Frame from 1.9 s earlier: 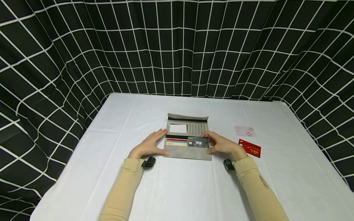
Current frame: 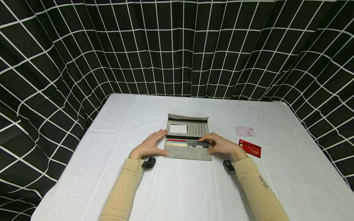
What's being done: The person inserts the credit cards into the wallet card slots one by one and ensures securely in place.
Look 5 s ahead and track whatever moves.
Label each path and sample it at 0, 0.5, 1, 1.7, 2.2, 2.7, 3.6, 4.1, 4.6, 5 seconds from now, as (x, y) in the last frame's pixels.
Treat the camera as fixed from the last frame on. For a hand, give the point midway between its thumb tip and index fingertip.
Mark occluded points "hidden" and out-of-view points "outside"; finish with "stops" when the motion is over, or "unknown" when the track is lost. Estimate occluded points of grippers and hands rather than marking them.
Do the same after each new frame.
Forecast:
right hand: (206, 148) (207, 148) (208, 150) (208, 150) (208, 150) (208, 148) (239, 141) (257, 143) (262, 146) (262, 148)

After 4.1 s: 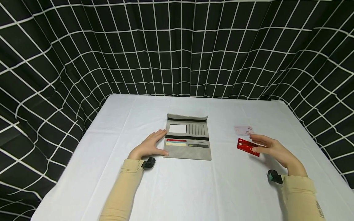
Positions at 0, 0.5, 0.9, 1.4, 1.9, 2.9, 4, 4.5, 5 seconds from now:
red VIP card: (248, 147) (248, 147) (248, 147) (249, 147) (249, 147) (244, 146) (228, 139) (215, 136) (205, 132)
right hand: (255, 142) (261, 145) (261, 147) (258, 149) (258, 150) (254, 146) (240, 138) (227, 135) (217, 131)

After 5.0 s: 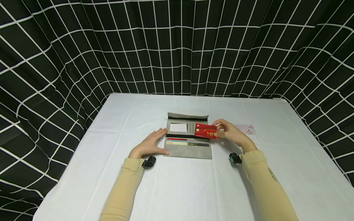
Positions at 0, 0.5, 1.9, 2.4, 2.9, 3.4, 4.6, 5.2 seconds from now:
red VIP card: (206, 131) (198, 136) (199, 137) (199, 137) stops
right hand: (217, 130) (209, 131) (211, 136) (210, 136) (208, 136) (208, 136) (206, 143) (206, 145)

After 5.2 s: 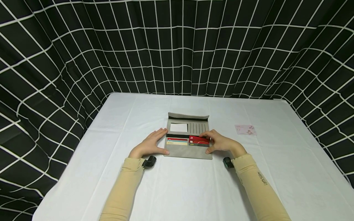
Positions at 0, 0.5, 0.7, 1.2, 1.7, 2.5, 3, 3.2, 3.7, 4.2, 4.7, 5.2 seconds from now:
right hand: (206, 145) (206, 146) (206, 146) (206, 146) (206, 147) (206, 147) (205, 147) (205, 147) (205, 147) (205, 147) (208, 145) (223, 137)

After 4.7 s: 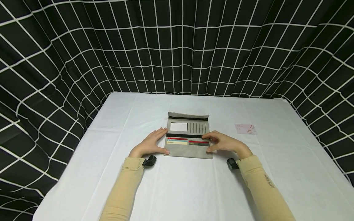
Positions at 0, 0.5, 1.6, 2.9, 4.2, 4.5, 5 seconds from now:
right hand: (208, 144) (223, 137) (253, 125) (253, 129) (248, 132) stops

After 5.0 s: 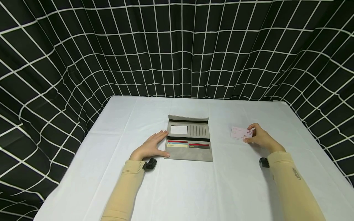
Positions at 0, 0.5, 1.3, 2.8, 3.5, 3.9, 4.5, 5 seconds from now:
pink floral card: (242, 133) (238, 134) (226, 128) (201, 129) (198, 133) (198, 136) stops
right hand: (249, 135) (248, 132) (237, 127) (212, 127) (208, 131) (209, 134) stops

